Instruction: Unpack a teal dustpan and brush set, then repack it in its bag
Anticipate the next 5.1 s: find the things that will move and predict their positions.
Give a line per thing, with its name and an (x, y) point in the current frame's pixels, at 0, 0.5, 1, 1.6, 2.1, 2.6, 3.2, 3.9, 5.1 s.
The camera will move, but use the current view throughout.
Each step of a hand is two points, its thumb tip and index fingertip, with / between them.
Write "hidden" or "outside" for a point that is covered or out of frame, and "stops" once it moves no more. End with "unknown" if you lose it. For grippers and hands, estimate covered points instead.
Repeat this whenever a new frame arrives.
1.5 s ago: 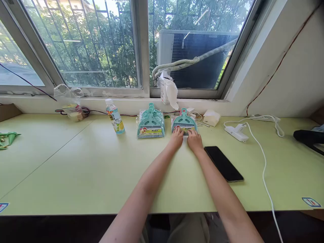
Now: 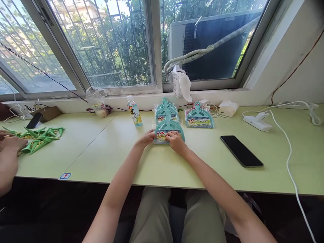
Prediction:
teal dustpan: (169, 130) (161, 123) (168, 130) (169, 131) (169, 129) (162, 128) (167, 131) (150, 142) (157, 146)
teal hand brush: (169, 131) (162, 124) (169, 130) (170, 131) (170, 129) (164, 129) (172, 128) (176, 140) (185, 145)
yellow cardboard label sleeve: (166, 137) (165, 132) (172, 134) (175, 134) (175, 132) (181, 134) (189, 146) stops
clear plastic bag: (169, 131) (162, 126) (166, 133) (142, 128) (120, 142) stops
left hand: (158, 136)/(160, 131) (154, 135)/(153, 125) (160, 131)/(162, 130) (129, 123)/(132, 120) (128, 123)/(129, 122) (152, 123)/(155, 123) (168, 136)/(165, 127) (147, 128)/(147, 133) (143, 125)/(144, 131)
right hand: (169, 139)/(164, 142) (169, 135)/(168, 137) (176, 129)/(180, 128) (178, 128)/(180, 125) (179, 128)/(181, 125) (182, 128)/(181, 127) (171, 132)/(171, 128) (174, 129)/(179, 134) (189, 130)/(190, 132)

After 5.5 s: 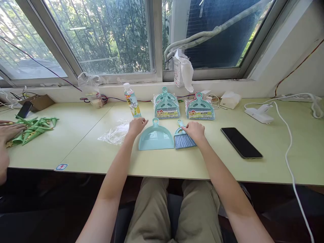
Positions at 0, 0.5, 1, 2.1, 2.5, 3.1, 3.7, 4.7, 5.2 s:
teal dustpan: (156, 138) (159, 139) (176, 142) (175, 142) (171, 136) (172, 136) (169, 134) (161, 121) (164, 121)
teal hand brush: (183, 137) (185, 137) (178, 143) (177, 143) (173, 136) (174, 137) (170, 136) (162, 121) (165, 119)
yellow cardboard label sleeve: (190, 137) (190, 137) (190, 137) (190, 137) (183, 125) (182, 126) (186, 126) (173, 125) (173, 124)
left hand: (147, 121)/(145, 126) (152, 128)/(146, 132) (168, 137)/(163, 142) (160, 132)/(166, 132) (154, 126)/(161, 124) (150, 114)/(160, 121) (165, 128)/(165, 122) (164, 125)/(158, 120) (168, 129)/(160, 120)
right hand: (182, 128)/(187, 130) (183, 128)/(186, 128) (173, 135)/(175, 135) (169, 135)/(172, 134) (188, 127)/(188, 125) (188, 129)/(187, 127) (188, 131)/(188, 122) (173, 122)/(175, 123) (175, 122)/(178, 127)

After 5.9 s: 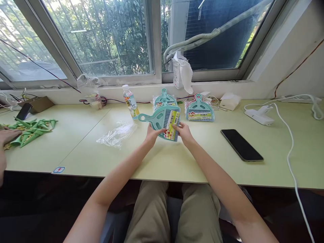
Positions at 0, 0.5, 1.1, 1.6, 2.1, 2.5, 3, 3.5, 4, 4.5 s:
teal dustpan: (163, 122) (167, 122) (166, 123) (177, 118) (172, 121) (175, 119) (170, 120) (173, 119) (169, 119) (178, 114)
teal hand brush: (164, 122) (168, 122) (167, 123) (178, 118) (172, 121) (175, 118) (170, 119) (173, 119) (170, 119) (179, 115)
yellow cardboard label sleeve: (172, 126) (174, 124) (173, 125) (185, 120) (178, 123) (180, 121) (175, 122) (178, 122) (175, 122) (184, 120)
clear plastic bag: (116, 135) (115, 136) (128, 134) (144, 123) (145, 122) (146, 119) (144, 121) (152, 113) (155, 113) (161, 110)
left hand: (167, 128)/(159, 120) (125, 131)/(122, 132) (140, 127)/(140, 127) (155, 124)/(159, 123) (152, 120)/(156, 115) (154, 119)/(157, 116) (150, 119)/(152, 115) (154, 114)/(152, 108) (152, 113)/(141, 105) (167, 118)/(168, 116)
right hand: (170, 125)/(173, 123) (173, 124)/(177, 122) (173, 124)/(176, 122) (185, 120)/(188, 118) (178, 122)/(181, 119) (180, 121)/(182, 119) (175, 121)/(178, 119) (177, 120)/(179, 119) (175, 121)/(177, 118) (183, 119)/(185, 117)

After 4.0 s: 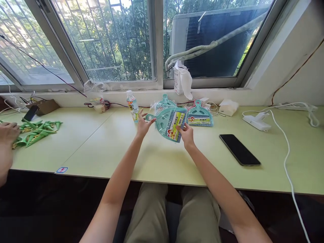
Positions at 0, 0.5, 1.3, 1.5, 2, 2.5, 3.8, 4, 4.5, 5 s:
teal dustpan: (170, 124) (178, 118) (176, 121) (175, 122) (172, 125) (172, 126) (164, 131) stops
teal hand brush: (171, 123) (179, 119) (177, 121) (176, 121) (172, 125) (173, 125) (165, 131) stops
yellow cardboard label sleeve: (176, 126) (184, 124) (181, 124) (179, 124) (177, 128) (177, 128) (170, 132) stops
clear plastic bag: (156, 117) (162, 114) (163, 117) (162, 118) (160, 123) (162, 124) (156, 132) stops
left hand: (154, 117)/(144, 110) (168, 122)/(169, 120) (174, 129)/(174, 122) (171, 126)/(173, 127) (171, 130)/(173, 130) (170, 133)/(173, 129) (168, 128)/(171, 121) (165, 128)/(168, 120) (166, 130)/(167, 121) (163, 131)/(166, 121)
right hand: (176, 125)/(178, 123) (183, 123)/(185, 121) (180, 125)/(183, 123) (179, 125)/(181, 124) (176, 127)/(178, 126) (177, 128)/(178, 126) (169, 130)/(170, 128) stops

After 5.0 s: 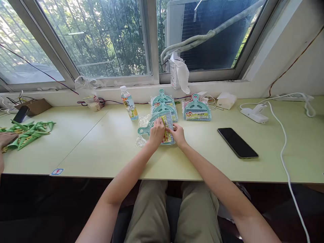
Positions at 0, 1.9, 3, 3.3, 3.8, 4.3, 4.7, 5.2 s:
teal dustpan: (160, 129) (174, 115) (170, 112) stops
teal hand brush: (161, 129) (174, 115) (171, 113) stops
yellow cardboard label sleeve: (167, 130) (177, 119) stops
clear plastic bag: (152, 132) (163, 114) (166, 112) (166, 113) (168, 112) (172, 112) stops
right hand: (165, 127)/(166, 125) (179, 119)/(181, 118) (177, 119)/(178, 118) (173, 121)/(177, 117) (174, 120)/(179, 115) (175, 120)/(179, 116) stops

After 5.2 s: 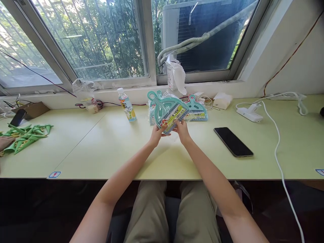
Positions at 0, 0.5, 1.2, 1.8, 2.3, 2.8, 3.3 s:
teal dustpan: (169, 113) (159, 114) (161, 119) (163, 117) (169, 114) (169, 113) (181, 118)
teal hand brush: (169, 113) (159, 115) (162, 120) (163, 118) (169, 115) (169, 114) (181, 118)
yellow cardboard label sleeve: (173, 118) (161, 120) (163, 125) (164, 123) (170, 121) (169, 119) (182, 123)
clear plastic bag: (168, 113) (159, 116) (162, 120) (163, 119) (169, 115) (169, 114) (181, 118)
left hand: (169, 125)/(166, 121) (155, 123)/(155, 119) (156, 130)/(155, 129) (158, 130)/(158, 126) (166, 139)/(159, 114) (160, 123)/(147, 112) (172, 125)/(169, 123)
right hand: (174, 119)/(175, 118) (179, 122)/(175, 116) (175, 121)/(174, 123) (175, 122)/(176, 114) (181, 121)/(181, 117) (180, 120)/(180, 116) (192, 123)/(193, 118)

